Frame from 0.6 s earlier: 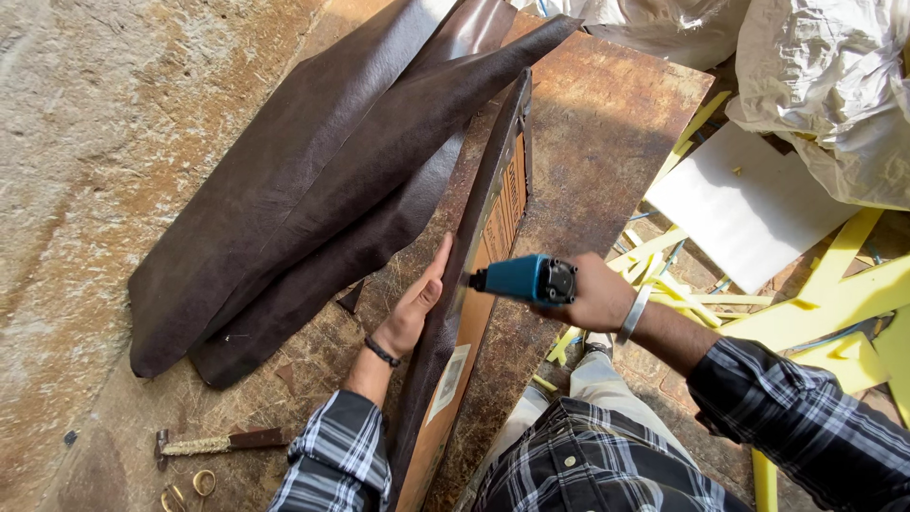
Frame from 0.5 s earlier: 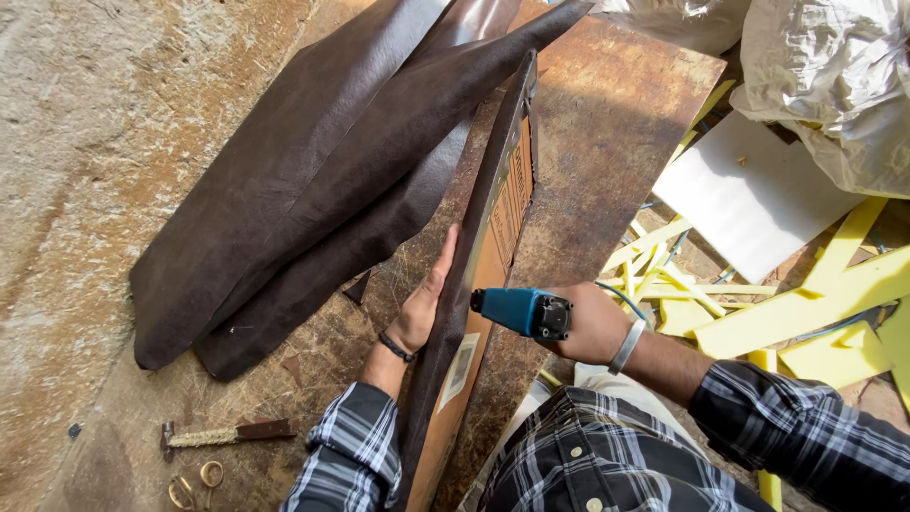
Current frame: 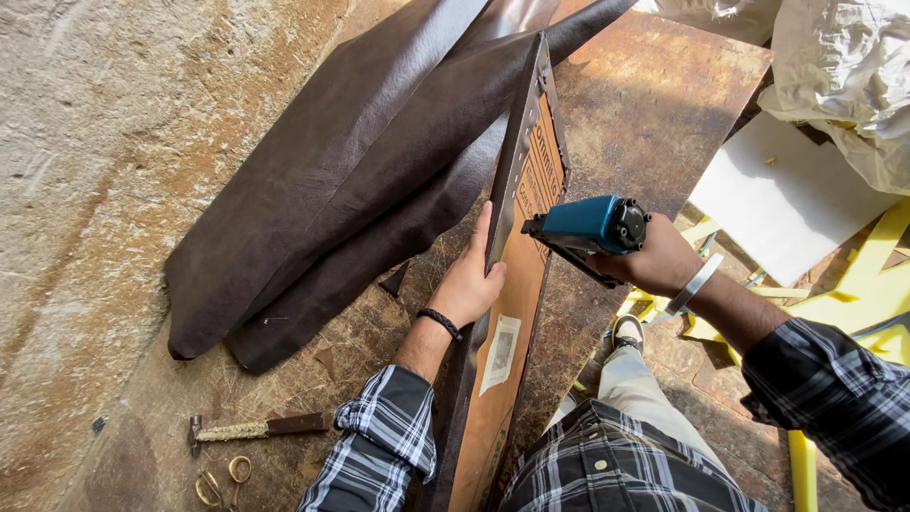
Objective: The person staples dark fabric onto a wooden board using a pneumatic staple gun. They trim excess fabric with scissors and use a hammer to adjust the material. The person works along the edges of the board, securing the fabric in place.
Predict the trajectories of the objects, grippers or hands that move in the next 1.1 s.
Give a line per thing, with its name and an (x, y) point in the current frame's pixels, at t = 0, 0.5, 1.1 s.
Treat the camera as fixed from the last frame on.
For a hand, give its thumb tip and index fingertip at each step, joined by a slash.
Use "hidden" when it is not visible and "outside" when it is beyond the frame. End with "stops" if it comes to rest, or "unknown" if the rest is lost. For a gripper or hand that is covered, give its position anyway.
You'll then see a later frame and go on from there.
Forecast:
blue pneumatic staple gun: (589, 228) (558, 249) (546, 330)
wooden board with dark fabric covering: (512, 276) (509, 278) (502, 307)
left hand: (503, 261)/(483, 193) (503, 281)/(485, 200) (493, 319)/(465, 256)
right hand: (590, 259)/(591, 237) (572, 285)/(583, 273) (555, 359)/(561, 339)

